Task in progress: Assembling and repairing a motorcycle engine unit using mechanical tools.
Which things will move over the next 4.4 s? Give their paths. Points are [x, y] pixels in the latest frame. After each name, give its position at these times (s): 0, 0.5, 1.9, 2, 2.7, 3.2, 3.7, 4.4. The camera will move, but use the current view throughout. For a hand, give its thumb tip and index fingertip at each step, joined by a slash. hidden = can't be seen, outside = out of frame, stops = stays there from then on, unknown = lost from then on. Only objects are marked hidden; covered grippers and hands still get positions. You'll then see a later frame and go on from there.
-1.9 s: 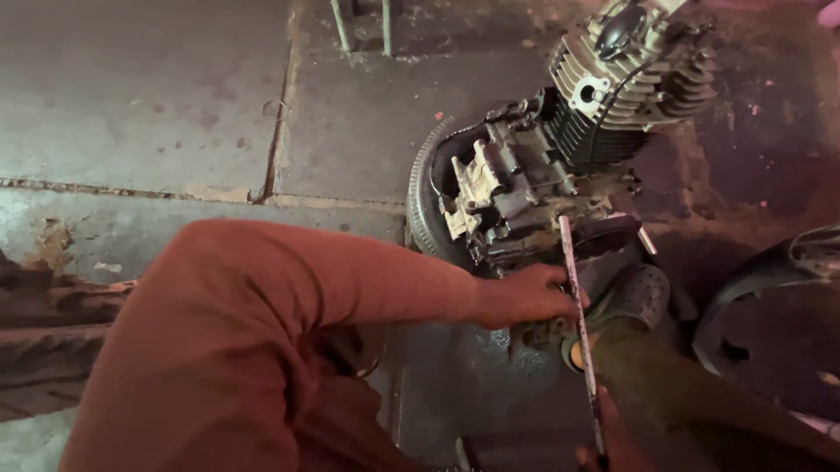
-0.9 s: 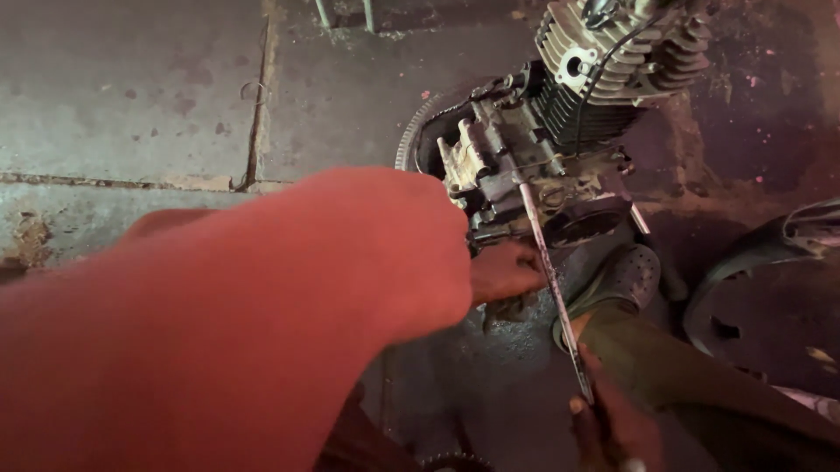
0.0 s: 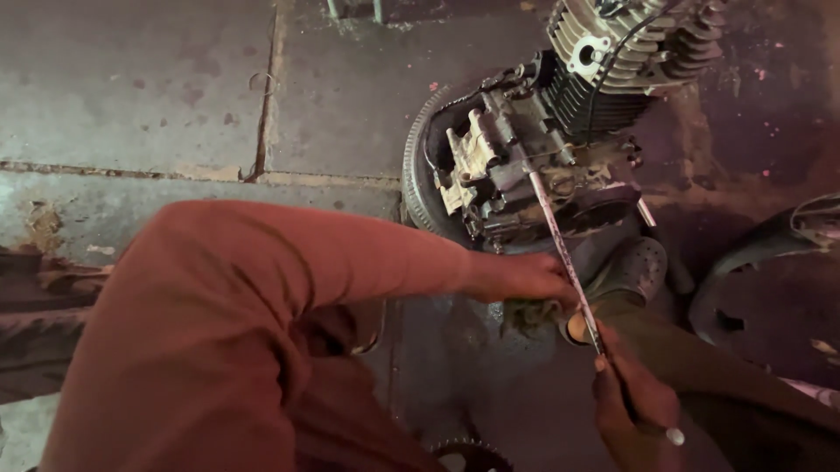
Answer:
steel T-handle socket wrench: [570, 269] [566, 264] [575, 276] [580, 280] [579, 305] [584, 308] [590, 316] [562, 305]
dirty olive rag: [532, 315] [558, 320] [661, 432] [665, 429] [622, 451] [572, 445] [609, 431] [611, 414]
left hand: [574, 306]/[569, 313] [584, 275]/[578, 283] [720, 419]/[676, 453] [721, 417]/[693, 451] [664, 430]/[657, 463] [578, 388]/[578, 411] [613, 382]/[630, 391] [620, 380]/[616, 377]
right hand: [600, 363]/[602, 329] [601, 368]/[604, 331] [601, 456]/[602, 435] outside/[608, 451] [605, 401]/[605, 367] [644, 412]/[630, 371] outside/[670, 413] [585, 442]/[571, 440]

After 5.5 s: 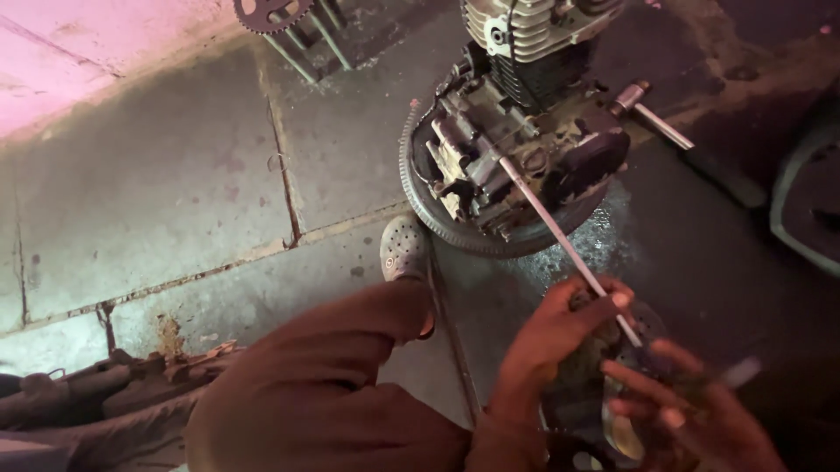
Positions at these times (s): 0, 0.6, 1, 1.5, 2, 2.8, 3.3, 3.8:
dirty olive rag: [593, 338] [588, 333] [584, 330] [595, 328] [596, 325] [600, 321] stops
left hand: [622, 297]/[625, 293] [604, 278]/[612, 284] [606, 283]/[610, 278] [605, 278]/[611, 274] [606, 282]/[610, 273] [606, 276]/[608, 264] stops
right hand: [669, 408]/[653, 348] [675, 405]/[674, 406] [667, 423]/[647, 372] [685, 415]/[691, 379] [658, 444]/[644, 423] [657, 434]/[634, 403] [688, 405]/[659, 369] [719, 441]/[701, 427]

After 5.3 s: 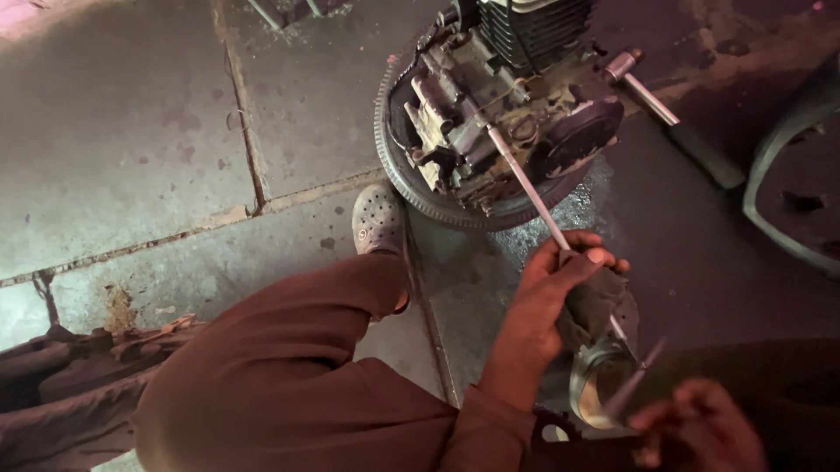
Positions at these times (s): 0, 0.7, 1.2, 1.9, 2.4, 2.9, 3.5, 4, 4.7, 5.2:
right hand: [683, 411]/[667, 397] [708, 401]/[688, 367] [676, 384]/[628, 349] [671, 368]/[623, 391] [659, 383]/[644, 360] [707, 382]/[641, 345] [691, 377]/[622, 390] [705, 418]/[688, 391] [739, 421]/[716, 413] [685, 369]/[637, 339]

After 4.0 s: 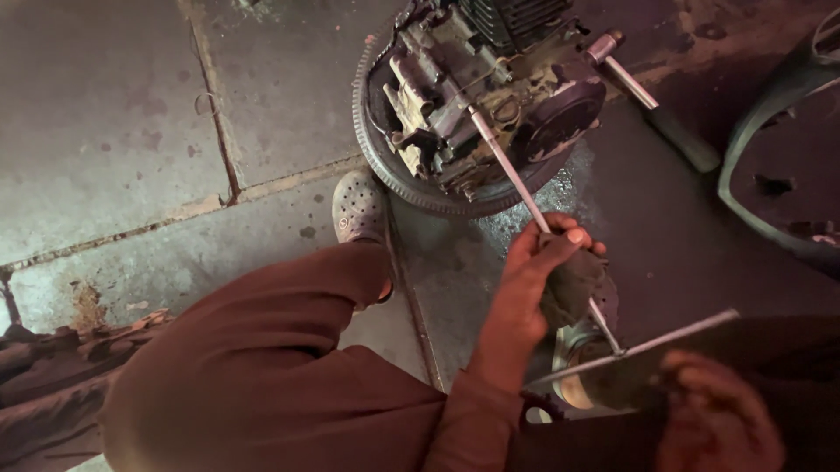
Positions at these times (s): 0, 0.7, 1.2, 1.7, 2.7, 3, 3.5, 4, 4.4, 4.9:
steel T-handle socket wrench: [546, 231] [548, 233] [548, 227] [545, 222] [656, 197] [670, 204] [678, 240] [641, 260] [628, 257] [620, 252]
dirty olive rag: [572, 286] [576, 286] [577, 282] [577, 289] [487, 146] [488, 151] [501, 201] [511, 336] [454, 248] [471, 158]
small steel bolt: hidden hidden hidden hidden hidden hidden [512, 146] [561, 268] [464, 176] [471, 117]
left hand: [577, 238]/[570, 227] [580, 237]/[572, 226] [580, 239]/[573, 226] [587, 242]/[574, 240] [467, 115]/[474, 102] [477, 125]/[483, 106] [503, 140]/[511, 118] [529, 267]/[520, 241] [450, 186]/[434, 184] [491, 145]/[469, 114]
right hand: [677, 400]/[660, 375] [708, 401]/[687, 394] [657, 353]/[612, 326] [668, 339]/[621, 335] [642, 340]/[615, 352] [640, 342]/[611, 363] [651, 341]/[620, 370] [643, 342]/[613, 371] [632, 333]/[606, 369] [622, 326]/[589, 343]

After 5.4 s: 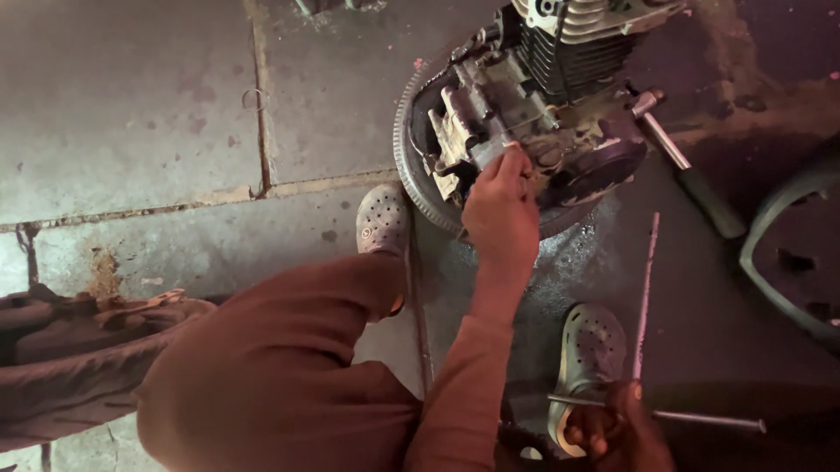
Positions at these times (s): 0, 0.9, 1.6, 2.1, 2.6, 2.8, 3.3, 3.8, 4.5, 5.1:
steel T-handle socket wrench: [646, 312] [646, 315] [638, 314] [644, 311] [660, 278] [651, 283] [636, 266] [647, 254] [642, 242] [645, 238]
dirty olive rag: [528, 191] hidden hidden hidden [647, 342] [634, 322] [624, 306] [646, 313] [650, 328] [662, 333]
left hand: [523, 186]/[523, 160] [529, 182]/[526, 152] [519, 168]/[516, 149] [514, 162]/[509, 150] [670, 268]/[682, 256] [628, 260]/[646, 246] [620, 232]/[612, 211] [648, 244]/[661, 242] [676, 260]/[659, 286] [673, 260]/[667, 281]
right hand: [633, 380]/[596, 383] [633, 382]/[604, 397] [628, 381]/[598, 393] [626, 406]/[603, 417] [729, 438]/[726, 430] [725, 413]/[726, 401] [664, 386]/[689, 399] [687, 375]/[704, 364] [705, 357]/[750, 322] [736, 316]/[702, 302]

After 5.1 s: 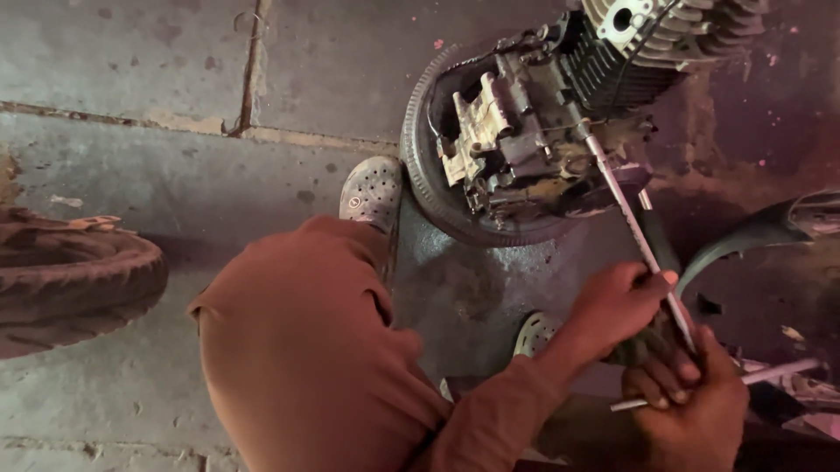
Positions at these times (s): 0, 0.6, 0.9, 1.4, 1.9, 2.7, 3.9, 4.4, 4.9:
steel T-handle socket wrench: [648, 256] [647, 253] [652, 266] [657, 266] [644, 262] [627, 259] [624, 273] [622, 270] [632, 278]
dirty olive rag: [650, 341] [648, 349] [647, 352] [653, 354] hidden hidden [620, 365] [631, 378] [628, 368]
left hand: [677, 278]/[659, 296] [673, 277]/[666, 297] [670, 274]/[666, 301] [680, 280]/[656, 300] [713, 386]/[667, 391] [655, 361]/[628, 374] [649, 290]/[649, 324] [662, 303]/[657, 322] [665, 308]/[655, 319]
right hand: [712, 335]/[685, 319] [721, 340]/[684, 341] [713, 338]/[687, 340] [788, 347]/[762, 354] [735, 340]/[727, 368] [703, 344]/[712, 388] [698, 422]/[663, 436] [667, 388]/[645, 398] [696, 424]/[686, 420]

